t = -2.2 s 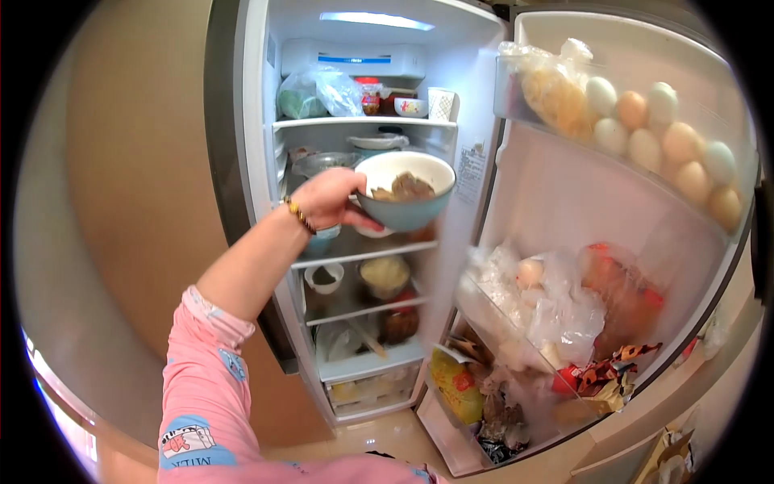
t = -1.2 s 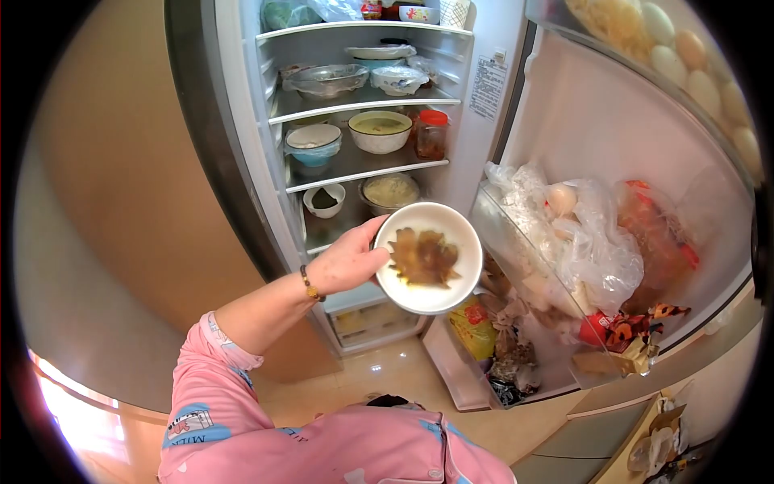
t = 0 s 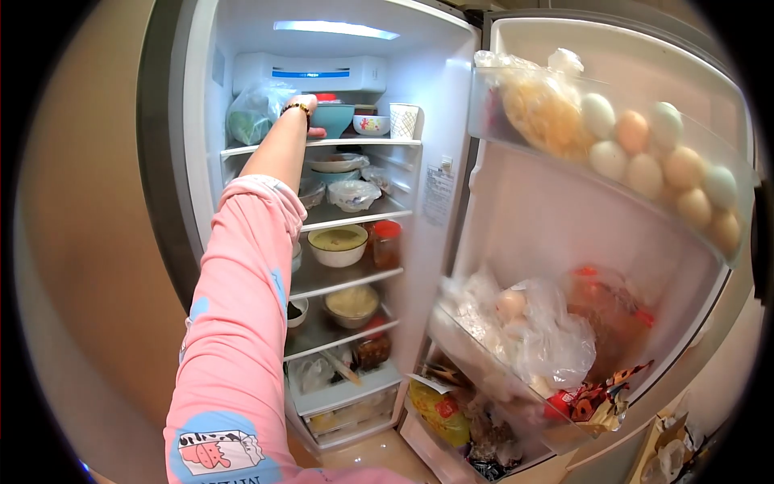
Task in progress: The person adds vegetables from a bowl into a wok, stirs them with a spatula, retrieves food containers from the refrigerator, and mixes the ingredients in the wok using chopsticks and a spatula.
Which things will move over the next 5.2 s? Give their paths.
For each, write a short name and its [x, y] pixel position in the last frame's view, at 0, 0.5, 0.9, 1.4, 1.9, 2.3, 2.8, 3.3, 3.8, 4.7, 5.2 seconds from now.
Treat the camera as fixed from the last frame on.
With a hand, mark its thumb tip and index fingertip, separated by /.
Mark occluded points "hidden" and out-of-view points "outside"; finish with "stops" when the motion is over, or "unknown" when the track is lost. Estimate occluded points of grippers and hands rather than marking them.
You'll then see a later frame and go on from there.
refrigerator door: [580, 248] [580, 248] [578, 278] [571, 294] [573, 302] [574, 335] [405, 381] [421, 426] [421, 426] hidden hidden

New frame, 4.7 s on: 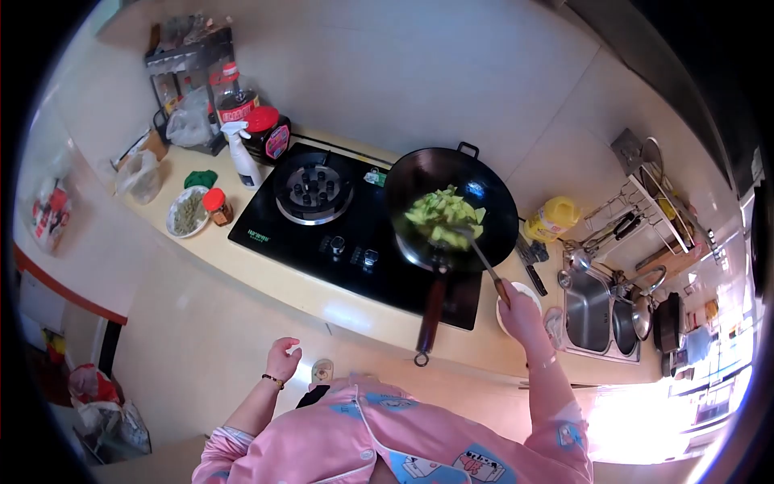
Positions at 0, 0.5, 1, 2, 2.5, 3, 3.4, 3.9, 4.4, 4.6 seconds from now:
metal spatula with wooden handle: [486, 264] [467, 262] [481, 252] [489, 251] [451, 263] [489, 258] [484, 277] [475, 283] [496, 270] [481, 264]
left hand: [300, 351]/[296, 343] [294, 343]/[292, 336] [300, 345]/[298, 340] [437, 334]/[435, 340] [420, 325]/[424, 329] [414, 323]/[423, 327] [416, 324]/[423, 329] [417, 324]/[420, 332] [416, 324]/[414, 333] [416, 324]/[413, 334]
right hand: [502, 299]/[505, 277] [485, 303]/[489, 277] [490, 281]/[496, 263] [496, 286]/[501, 274] [467, 299]/[470, 287] [497, 286]/[496, 277] [494, 306]/[496, 292] [481, 318]/[490, 303] [499, 299]/[506, 287] [482, 288]/[489, 279]

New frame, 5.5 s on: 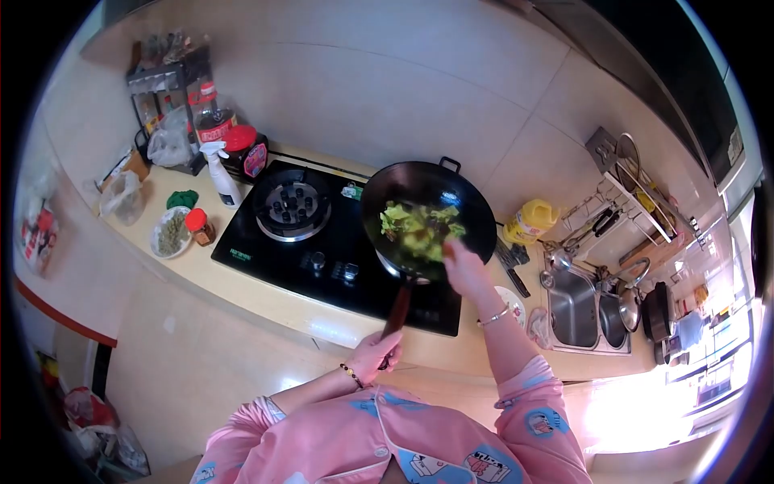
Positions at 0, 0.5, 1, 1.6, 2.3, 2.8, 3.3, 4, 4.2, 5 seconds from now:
metal spatula with wooden handle: [443, 240] [498, 284] [476, 253] [454, 283] [461, 288] stops
right hand: [448, 258]/[452, 246] [531, 322]/[525, 304] [485, 280]/[486, 263] [470, 325]/[471, 307] [408, 357]/[411, 342] [180, 360]/[183, 354] [158, 303]/[163, 300] [157, 250]/[162, 246] [149, 250]/[155, 248] [122, 245]/[127, 248]

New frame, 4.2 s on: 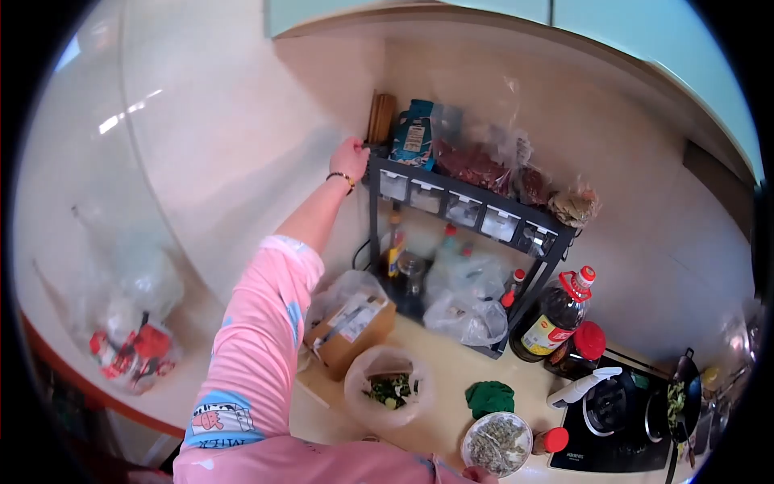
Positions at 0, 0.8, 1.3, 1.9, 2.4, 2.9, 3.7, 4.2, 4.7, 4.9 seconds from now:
pair of wooden chopsticks: hidden hidden hidden [482, 368] [506, 471] [488, 483] outside outside hidden hidden
small bin lined with a plastic bag: [388, 386] [388, 386] [388, 386] [388, 386] [388, 386] [388, 386] [386, 388] outside [614, 456] [628, 459]
left hand: [367, 150]/[361, 145] [373, 122]/[369, 125] [373, 117]/[367, 120] [475, 359]/[478, 355] [478, 456]/[484, 445] [386, 431]/[382, 418] [356, 408]/[360, 400] outside [609, 469]/[600, 457] [623, 475]/[625, 457]
right hand: [465, 469]/[469, 463] [439, 479]/[442, 478] outside [462, 465]/[469, 445] [535, 479]/[527, 477] outside outside unknown

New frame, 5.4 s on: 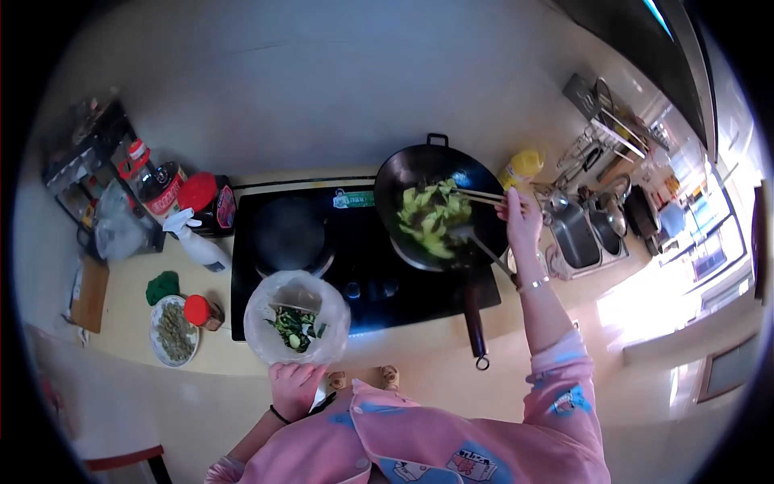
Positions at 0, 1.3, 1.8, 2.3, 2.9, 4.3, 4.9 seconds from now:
pair of wooden chopsticks: [486, 197] [455, 173] [476, 175] [474, 177] [472, 168] [401, 209] [465, 178]
right hand: [510, 191]/[503, 196] [466, 159]/[464, 169] [487, 164]/[485, 172] [484, 165]/[481, 172] [492, 158]/[486, 165] [473, 187]/[453, 198] [486, 163]/[478, 171]

